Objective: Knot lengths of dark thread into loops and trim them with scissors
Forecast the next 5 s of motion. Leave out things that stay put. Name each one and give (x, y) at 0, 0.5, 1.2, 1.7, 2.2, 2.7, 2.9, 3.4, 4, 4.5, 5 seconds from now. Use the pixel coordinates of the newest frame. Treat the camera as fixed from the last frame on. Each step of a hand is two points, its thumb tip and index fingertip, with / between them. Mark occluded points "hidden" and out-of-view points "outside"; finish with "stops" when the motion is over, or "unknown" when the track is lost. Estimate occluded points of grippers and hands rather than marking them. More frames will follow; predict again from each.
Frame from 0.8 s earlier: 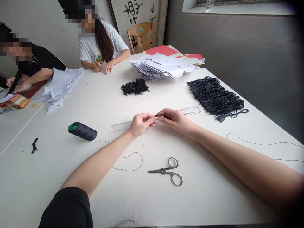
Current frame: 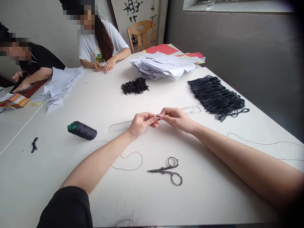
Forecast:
left hand: (160, 118)/(159, 120) (155, 113)/(154, 117) (154, 113)/(154, 116) (157, 118)/(157, 121) (153, 117)/(153, 121) (154, 116)/(153, 120) (155, 116)/(154, 121) (153, 112)/(147, 121) (154, 113)/(149, 116) (157, 115)/(156, 118) (157, 114)/(157, 116)
right hand: (159, 116)/(162, 121) (158, 117)/(162, 122) (159, 116)/(156, 116) (159, 119)/(160, 121) (161, 115)/(162, 118) (159, 113)/(160, 116) (157, 115)/(160, 119) (159, 113)/(162, 116) (163, 112)/(165, 115) (153, 121)/(155, 124) (156, 114)/(159, 120)

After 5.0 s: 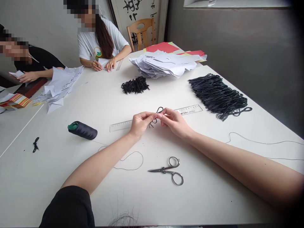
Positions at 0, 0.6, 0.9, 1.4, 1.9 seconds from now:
left hand: (158, 114)/(158, 116) (162, 119)/(160, 120) (156, 116)/(156, 118) (157, 117)/(159, 120) (159, 123)/(167, 122)
right hand: (157, 114)/(160, 120) (163, 107)/(167, 114) (164, 108)/(167, 113) (165, 108)/(168, 112) (162, 110)/(166, 114)

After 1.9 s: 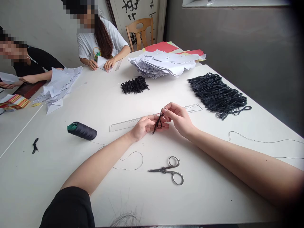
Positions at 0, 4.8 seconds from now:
left hand: (158, 123)/(166, 121) (167, 126)/(169, 129)

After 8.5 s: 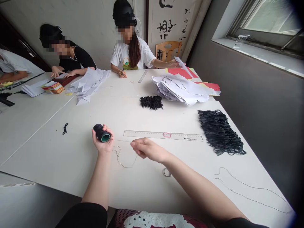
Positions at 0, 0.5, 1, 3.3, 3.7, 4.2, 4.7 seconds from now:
dark thread spool with green core: (102, 133) (103, 134) (91, 136) (100, 128) (102, 126) stops
thin dark thread strand: (131, 146) (189, 119) (166, 145) (174, 145) (155, 135) (148, 108) (155, 135)
left hand: (92, 129)/(103, 125) (93, 128)/(100, 127) (81, 131)/(89, 129) (107, 128)/(101, 125) (149, 138)/(145, 122) (99, 108)/(100, 110) (159, 137)/(161, 136)
right hand: (130, 144)/(141, 153) (244, 102)/(232, 124) unknown

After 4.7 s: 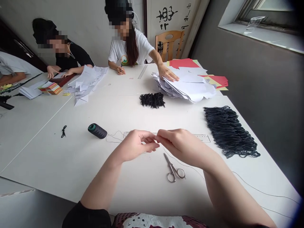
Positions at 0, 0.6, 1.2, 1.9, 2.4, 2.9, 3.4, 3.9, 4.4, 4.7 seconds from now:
thin dark thread strand: (156, 139) (153, 138) (154, 139) (152, 138) (155, 130) (152, 133) (151, 134) (154, 136) (154, 138) (157, 136)
left hand: (161, 144)/(162, 142) (157, 146)/(159, 142) (156, 141)/(156, 141) (155, 146)/(156, 141) (150, 134)/(150, 135) (150, 134)/(151, 137) (150, 135)/(150, 138) (158, 144)/(160, 132) (158, 138)/(154, 139) (158, 135)/(156, 137)
right hand: (159, 138)/(166, 146) (157, 139)/(163, 147) (157, 140)/(165, 148) (156, 141)/(157, 148) (166, 128)/(162, 129) (157, 135)/(150, 126) (155, 142)/(151, 130) (161, 138)/(159, 143) (241, 134)/(232, 137) (242, 188)/(241, 189)

